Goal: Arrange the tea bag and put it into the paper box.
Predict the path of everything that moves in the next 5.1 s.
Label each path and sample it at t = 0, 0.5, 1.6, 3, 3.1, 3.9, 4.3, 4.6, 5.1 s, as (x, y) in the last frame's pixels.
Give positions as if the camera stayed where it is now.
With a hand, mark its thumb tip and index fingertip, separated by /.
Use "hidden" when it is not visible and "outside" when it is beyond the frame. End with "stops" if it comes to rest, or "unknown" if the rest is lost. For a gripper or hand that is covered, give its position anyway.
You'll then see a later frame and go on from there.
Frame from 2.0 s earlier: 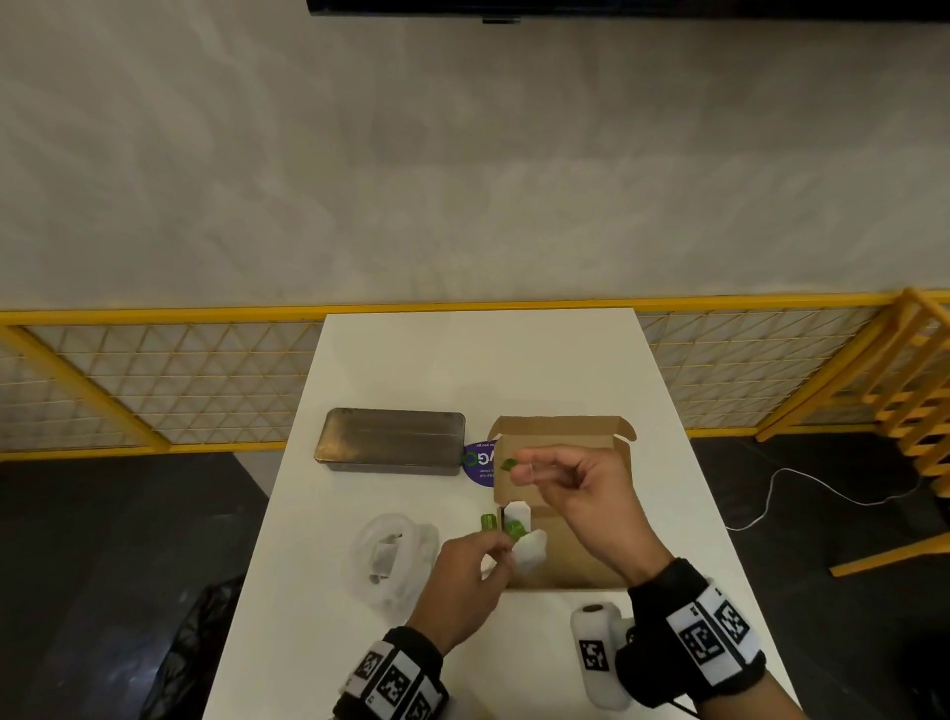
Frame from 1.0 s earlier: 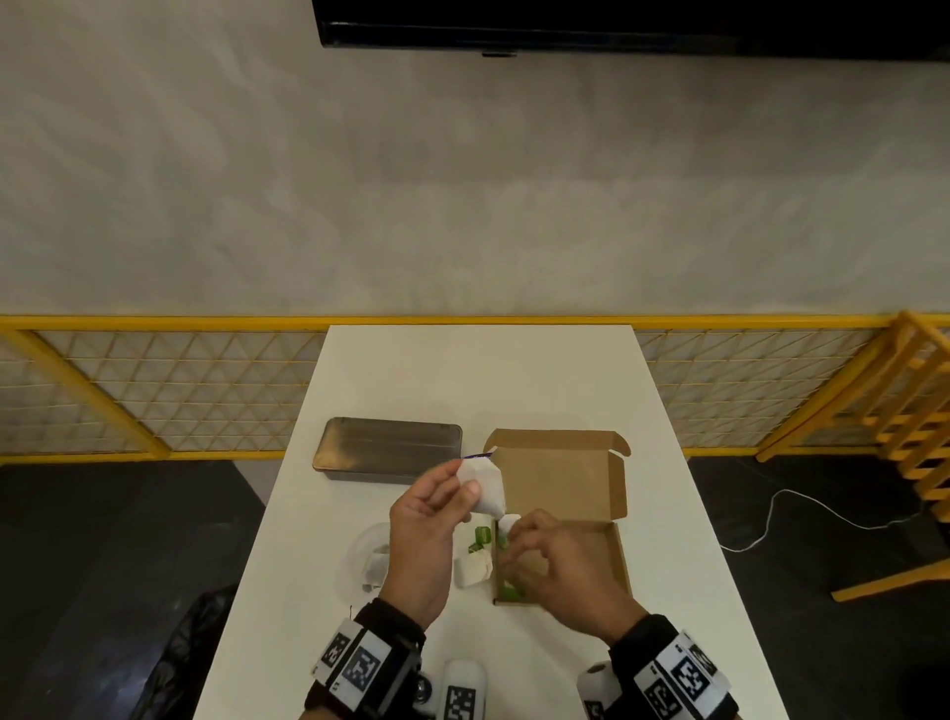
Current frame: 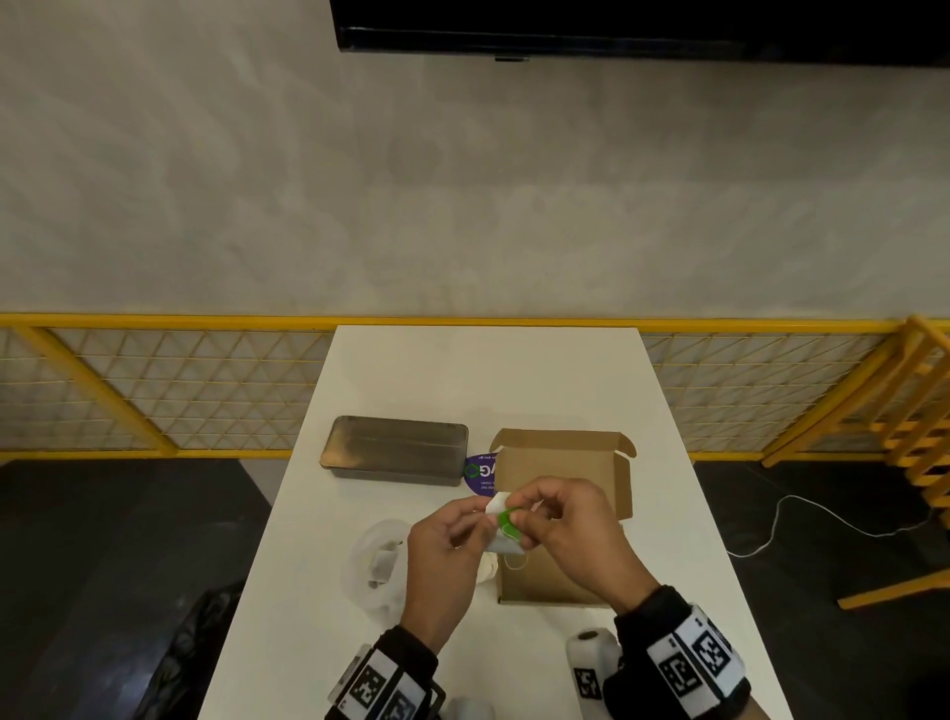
white tea bag with green tag: (503, 524) (483, 507) (505, 518) (514, 524) stops
white tea bag with green tag: (487, 569) (487, 569) (487, 569) (487, 569) (487, 569) (487, 565) (487, 563) (497, 568) (480, 621)
white tea bag with green tag: hidden hidden hidden (462, 562) (462, 562) (452, 569) (472, 563) (462, 559) (437, 546)
left hand: (491, 518)/(498, 503) (465, 502)/(462, 478) (495, 506)/(490, 483) (466, 590)/(472, 580) (466, 591)/(472, 583) (453, 597)/(454, 545) (480, 566)/(480, 533) (453, 553)/(469, 555) (428, 534)/(446, 537)
right hand: (512, 516)/(507, 509) (547, 496)/(545, 497) (510, 513)/(511, 505) (478, 552)/(488, 537) (470, 561)/(484, 536) (464, 573)/(478, 573) (479, 556)/(496, 566) (503, 567)/(507, 560) (481, 610)/(483, 612)

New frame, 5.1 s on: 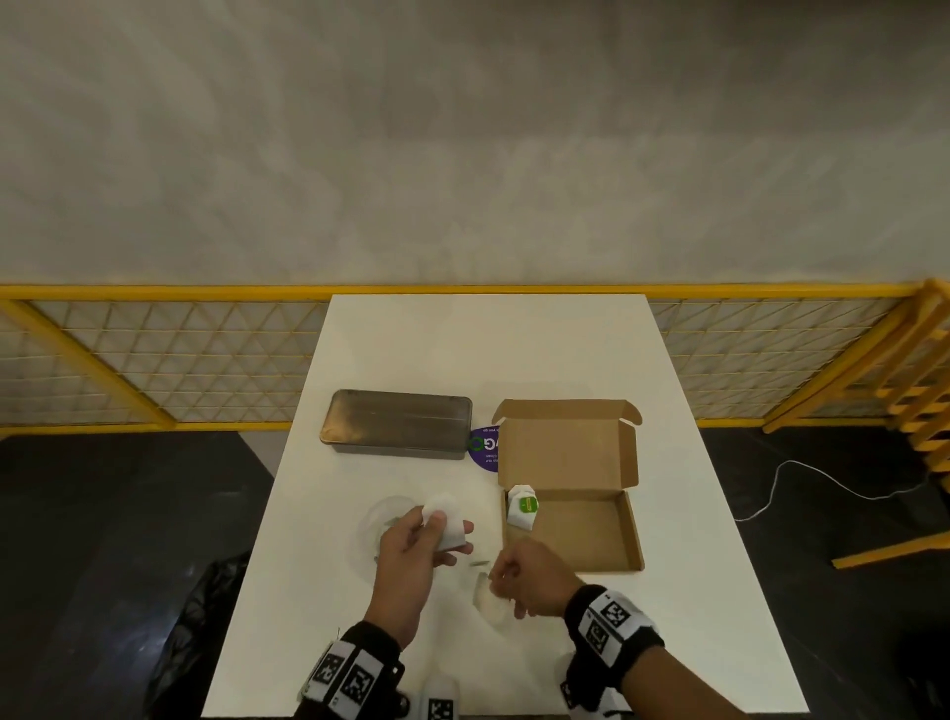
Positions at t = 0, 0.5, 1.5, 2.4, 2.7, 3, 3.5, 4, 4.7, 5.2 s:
white tea bag with green tag: (490, 597) (488, 585) (485, 560) (510, 591) (587, 587) (586, 580) (584, 568) (581, 555) (583, 538) (584, 525)
white tea bag with green tag: (445, 524) (458, 517) (411, 475) (345, 435) (337, 431) (404, 446) (392, 437) (381, 420) (407, 407) (441, 426)
left hand: (436, 514)/(455, 517) (452, 501)/(472, 507) (405, 466)/(429, 469) (341, 421)/(356, 415) (335, 415)/(347, 407) (400, 432)/(426, 428) (395, 424)/(418, 421) (435, 425)/(417, 414) (459, 425)/(436, 405) (490, 443)/(476, 421)
right hand: (491, 587)/(493, 588) (491, 537)/(510, 528) (488, 546)/(472, 537) (492, 522)/(493, 533) (532, 510)/(526, 519) (502, 509)/(508, 523) (519, 506)/(522, 486) (521, 483)/(531, 529) (479, 494)/(466, 502) (544, 449)/(522, 449)

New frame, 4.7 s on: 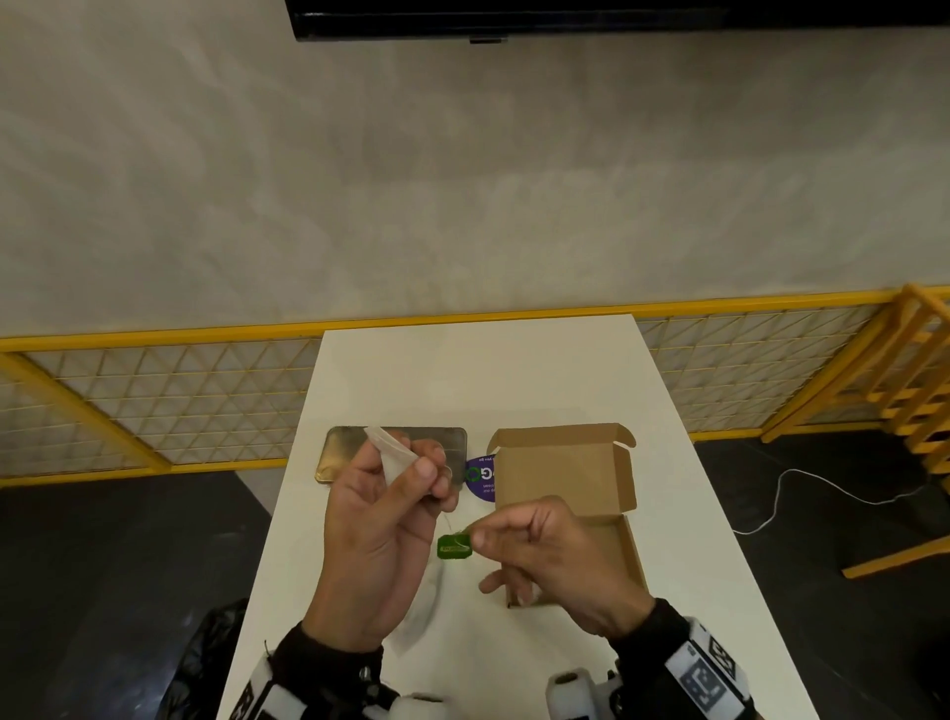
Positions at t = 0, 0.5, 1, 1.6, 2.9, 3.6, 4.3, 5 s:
white tea bag with green tag: (577, 574) (578, 561) hidden hidden (614, 576) (605, 543) (584, 563) (588, 568)
white tea bag with green tag: (393, 454) (431, 468) (423, 448) (432, 498) hidden (476, 509) (452, 492) (500, 541)
left hand: (442, 476)/(421, 453) (478, 484)/(463, 463) (463, 455)/(450, 447) (464, 513)/(463, 510) (504, 463)/(500, 493) (478, 452)/(479, 457) (436, 427)/(439, 433) (511, 473)/(512, 478)
right hand: (469, 536)/(458, 544) (531, 487)/(510, 488) (520, 545)/(500, 503) (566, 469)/(566, 453) (561, 456)/(553, 451) (563, 467)/(569, 470) (522, 492)/(514, 502) (523, 509)/(524, 529)

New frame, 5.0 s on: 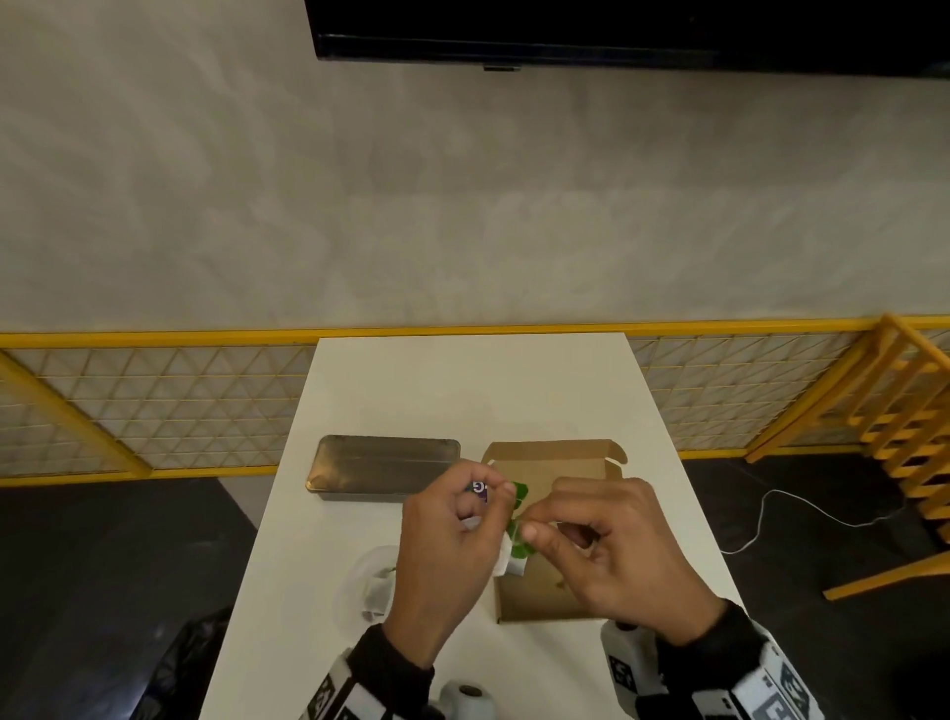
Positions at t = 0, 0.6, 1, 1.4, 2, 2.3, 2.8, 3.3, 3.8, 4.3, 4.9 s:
white tea bag with green tag: (587, 582) (591, 586) (581, 535) (540, 547) (554, 544) (578, 519) (548, 512) (609, 566) (522, 574) (537, 595) (458, 509)
white tea bag with green tag: (500, 554) (496, 575) (486, 565) (501, 564) (489, 553) (457, 540) (417, 542) (417, 550) (438, 560) (453, 568) (453, 568)
left hand: (512, 487)/(513, 492) (515, 510)/(519, 519) (498, 502)/(498, 499) (508, 490)/(532, 489) (499, 484)/(511, 494) (465, 478)/(477, 493) (436, 466)/(454, 487) (465, 494)/(461, 512) (458, 520)/(459, 505) (515, 586)/(525, 579) (448, 518)/(453, 517)
right hand: (524, 522)/(525, 542) (538, 491)/(530, 473) (556, 486)/(544, 474) (543, 487)/(535, 484) (534, 469)/(527, 465) (580, 448)/(564, 441) (592, 443)/(578, 437) (585, 452)/(577, 445) (542, 489)/(536, 493) (545, 488)/(539, 489) (549, 554)/(557, 555)

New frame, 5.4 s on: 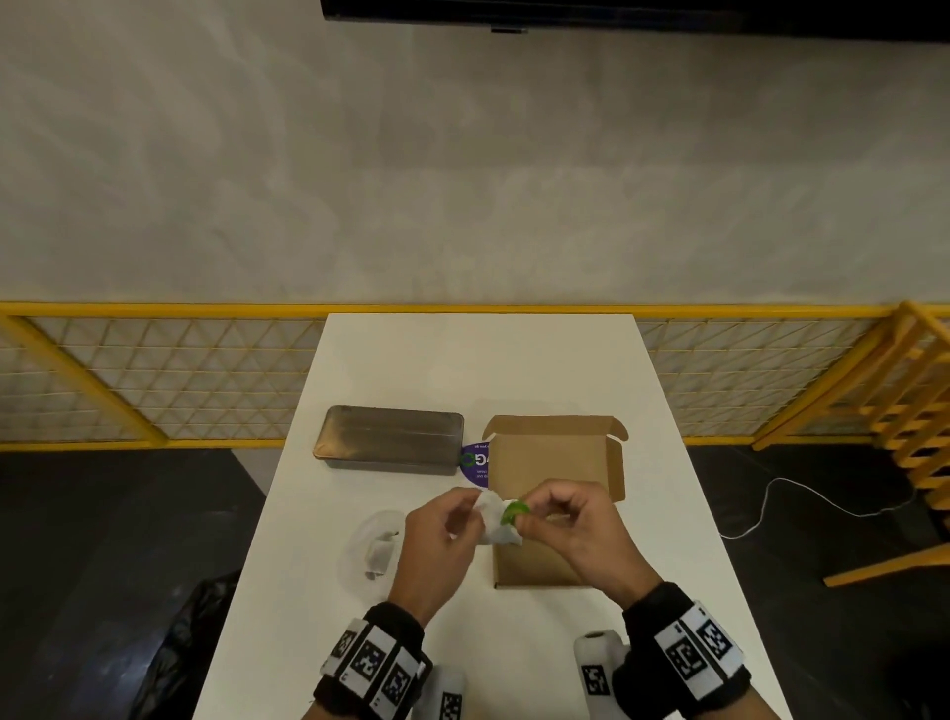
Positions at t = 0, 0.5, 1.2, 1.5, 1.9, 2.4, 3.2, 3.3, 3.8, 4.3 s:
white tea bag with green tag: (496, 518) (515, 539) (505, 538) (495, 544) (483, 529) (484, 524) (517, 520) (519, 519) (512, 534) (509, 531)
left hand: (478, 511)/(490, 499) (497, 530)/(512, 524) (495, 526)/(508, 512) (489, 528)/(507, 516) (475, 515)/(500, 514) (468, 496)/(489, 502) (514, 516)/(529, 520) (506, 523)/(513, 511) (456, 561)/(456, 541) (469, 553)/(472, 538)
right hand: (513, 521)/(516, 519) (527, 505)/(532, 503) (524, 499)/(519, 499) (519, 496)/(514, 501) (510, 494)/(502, 493) (499, 510)/(495, 506) (519, 516)/(518, 513) (526, 512)/(527, 511) (515, 525)/(515, 524) (520, 505)/(518, 503)

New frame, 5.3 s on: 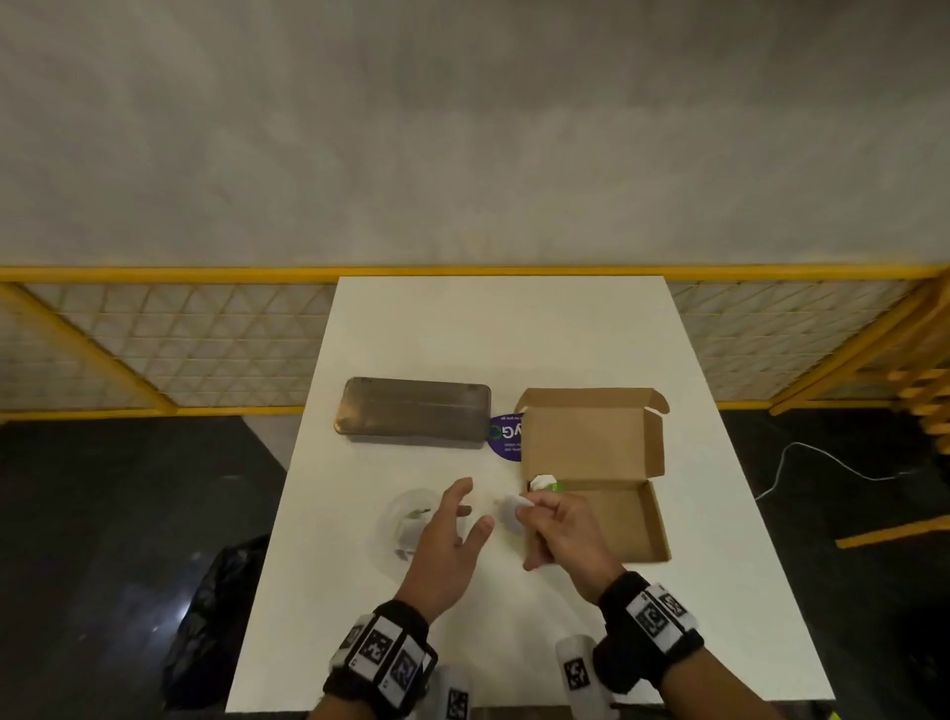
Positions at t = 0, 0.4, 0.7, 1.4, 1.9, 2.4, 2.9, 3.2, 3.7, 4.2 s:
white tea bag with green tag: (512, 511) (551, 508) (558, 499) (486, 487) (532, 528) (561, 563) (554, 547) (562, 560) (559, 541) (554, 502)
left hand: (489, 518)/(478, 484) (534, 507)/(548, 515) (540, 496)/(552, 510) (469, 480)/(486, 480) (527, 502)/(533, 501) (552, 542)/(567, 539) (541, 528)/(554, 530) (551, 539)/(557, 540) (538, 518)/(560, 508) (547, 494)/(553, 502)
right hand: (514, 506)/(510, 516) (569, 559)/(555, 498) (540, 555)/(527, 549) (564, 550)/(563, 550) (561, 571)/(551, 527) (567, 514)/(566, 491) (567, 518)/(569, 525) (568, 512)/(554, 499) (558, 525)/(558, 518) (567, 498)/(565, 495)

